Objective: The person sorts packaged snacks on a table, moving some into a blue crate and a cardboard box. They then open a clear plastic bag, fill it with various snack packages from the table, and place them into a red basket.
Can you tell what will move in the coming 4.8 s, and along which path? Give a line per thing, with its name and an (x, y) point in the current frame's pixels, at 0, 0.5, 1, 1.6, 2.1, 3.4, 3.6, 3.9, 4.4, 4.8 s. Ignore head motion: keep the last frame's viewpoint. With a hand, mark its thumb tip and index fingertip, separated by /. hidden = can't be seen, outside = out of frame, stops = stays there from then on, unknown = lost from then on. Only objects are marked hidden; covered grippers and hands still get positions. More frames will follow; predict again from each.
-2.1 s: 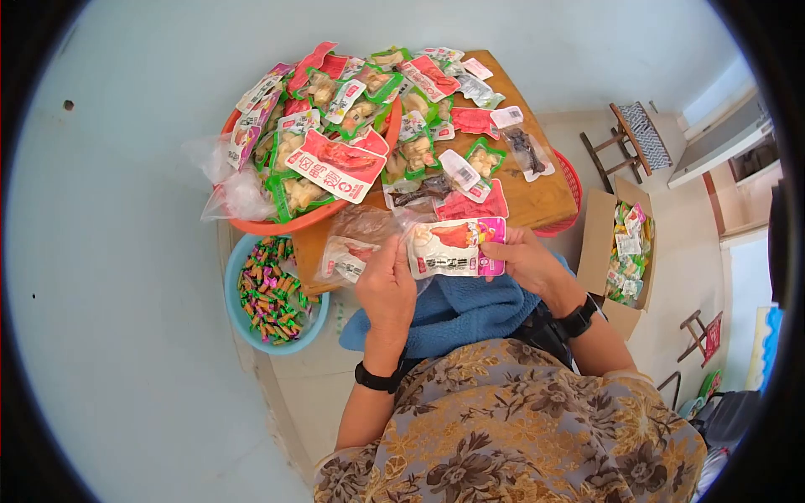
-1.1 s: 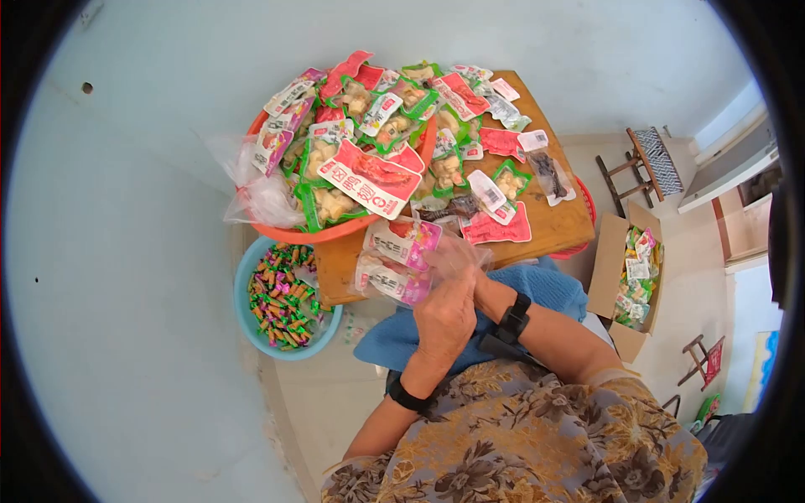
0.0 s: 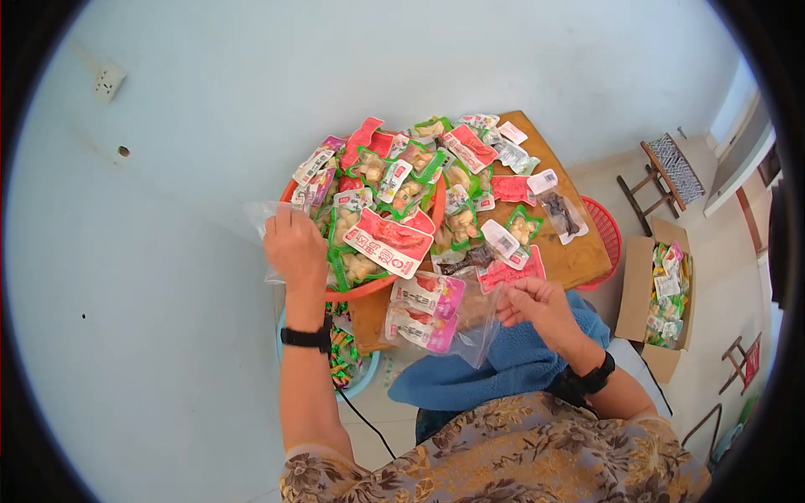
white and purple snack packet: (306, 199) (507, 301) (546, 312) (475, 329) (413, 327) (405, 324) stops
white and purple snack packet: hidden (314, 188) (314, 188) (314, 188) (314, 188) (314, 188) (318, 185) (312, 187) (389, 236) (499, 306)
left hand: (305, 218)/(302, 216) (526, 356)/(526, 343) (488, 339)/(471, 325) (481, 330)/(477, 325) (477, 334)/(473, 327) (365, 257)/(354, 253) (327, 204)/(314, 198) (323, 201)/(318, 203) (314, 212)/(317, 205) (523, 356)/(528, 338)
right hand: (511, 291)/(500, 294) (523, 307)/(505, 307) (559, 313)/(554, 308) (499, 329)/(486, 325) (439, 331)/(427, 326) (451, 342)/(444, 338) (484, 340)/(475, 335) (515, 329)/(505, 325) (518, 307)/(502, 307) (530, 307)/(506, 300)

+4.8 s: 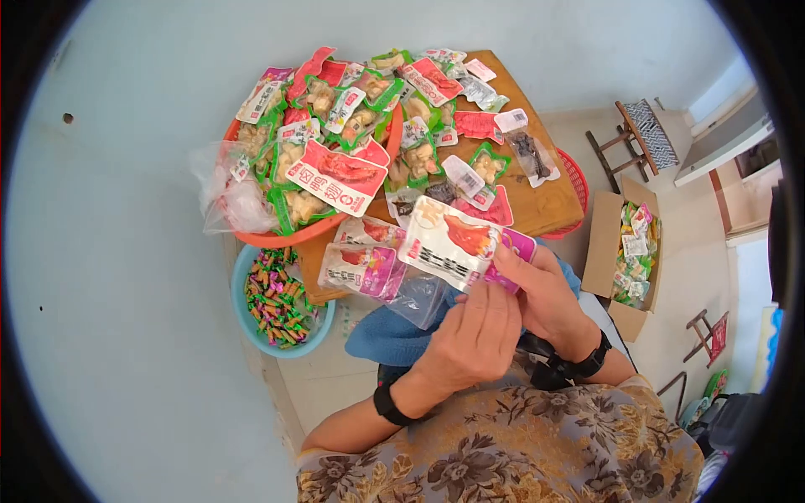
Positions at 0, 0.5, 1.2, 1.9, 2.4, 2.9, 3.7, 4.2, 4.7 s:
clear plastic zip bag: (381, 269) (396, 262) (385, 263) (373, 261) (387, 259) (399, 260) (403, 263) (412, 283) (454, 264)
white and purple snack packet: (465, 249) (524, 267) (443, 273) (406, 259) (376, 244) (381, 239) (387, 240) hidden hidden
left hand: (496, 309)/(502, 287) (463, 286)/(449, 275) (439, 277)/(436, 276) (435, 274)/(432, 271) (437, 282)/(435, 279) (442, 291)/(437, 280) (412, 311)/(423, 287) (331, 304)/(343, 277) (354, 280)/(370, 271)
right hand: (505, 251)/(475, 242) (548, 258)/(532, 256) (472, 277)/(453, 265) (428, 273)/(416, 264) (393, 243)/(388, 244) (403, 237)/(398, 243) (469, 243)/(457, 230) (478, 237)/(478, 225) (528, 240)/(519, 242)

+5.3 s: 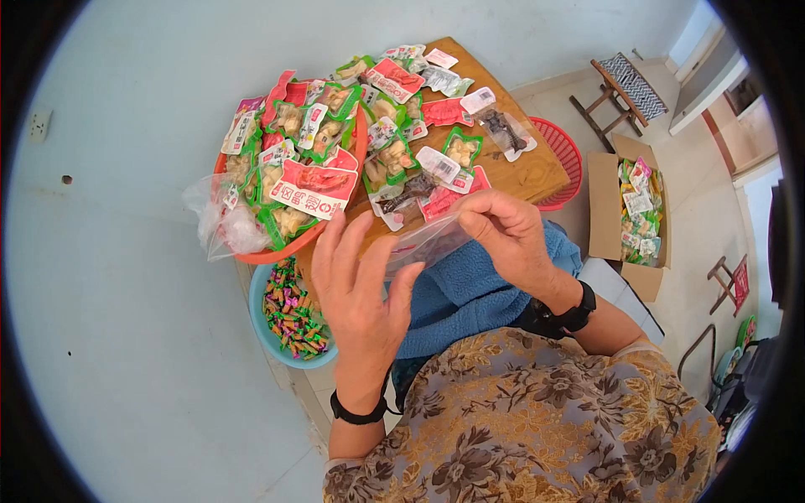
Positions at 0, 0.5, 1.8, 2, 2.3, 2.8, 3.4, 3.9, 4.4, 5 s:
clear plastic zip bag: (419, 249) (433, 237) (421, 251) (408, 262) (402, 264) (423, 250) (432, 248) (429, 252) (417, 257) (602, 174)
left hand: (406, 265)/(388, 242) (421, 255)/(416, 243) (411, 261)/(405, 255) (373, 283)/(361, 282) (353, 293)/(343, 292) (430, 272)/(422, 265) (422, 262)/(420, 262) (410, 235)/(406, 245) (411, 226)/(410, 239) (536, 210)/(543, 176)
right hand: (464, 216)/(458, 218) (465, 215)/(459, 218) (445, 245)/(445, 243) (448, 242)/(448, 240) (442, 246)/(442, 244) (452, 255)/(452, 253) (447, 279)/(431, 256) (458, 252)/(443, 209) (454, 251)/(441, 233) (612, 177)/(612, 170)

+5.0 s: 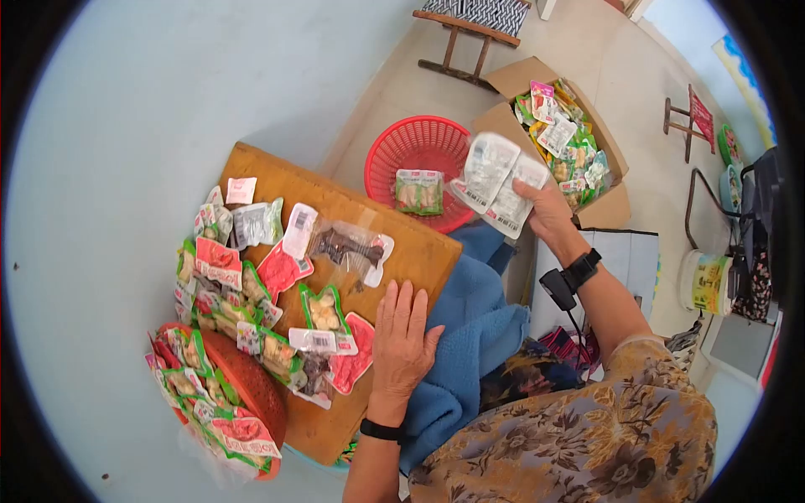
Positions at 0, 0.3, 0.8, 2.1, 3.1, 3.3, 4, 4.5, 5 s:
clear plastic zip bag: (499, 184) (469, 198) (427, 166) (465, 169) stops
red plastic basket: (424, 174) (424, 174) (424, 174) (461, 185) (438, 362) stops
red snack packet: (352, 355) (352, 355) (352, 355) (352, 355) (352, 355) (352, 355) (352, 355) (352, 355) (339, 367)
left hand: (435, 327)/(419, 292) (432, 313)/(412, 274) (434, 317)/(412, 285) (430, 312)/(407, 274) (378, 412)/(350, 403) (358, 436)/(336, 430) (365, 433)/(347, 427) (358, 429)/(341, 422) (354, 428)/(334, 421)
right hand: (514, 181)/(510, 165) (477, 191)/(473, 183) (438, 157)/(435, 152) (486, 237)/(488, 239) (434, 433)/(426, 412) (380, 416)/(368, 402) (379, 369)/(352, 356) (366, 354)/(352, 348) (360, 367)/(340, 362)

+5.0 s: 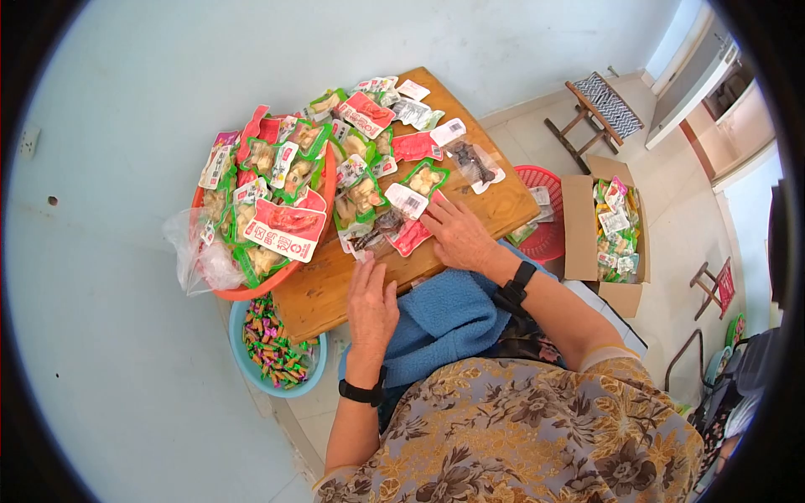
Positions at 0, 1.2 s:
left hand: (390, 285)/(381, 266) (395, 273)/(373, 248)

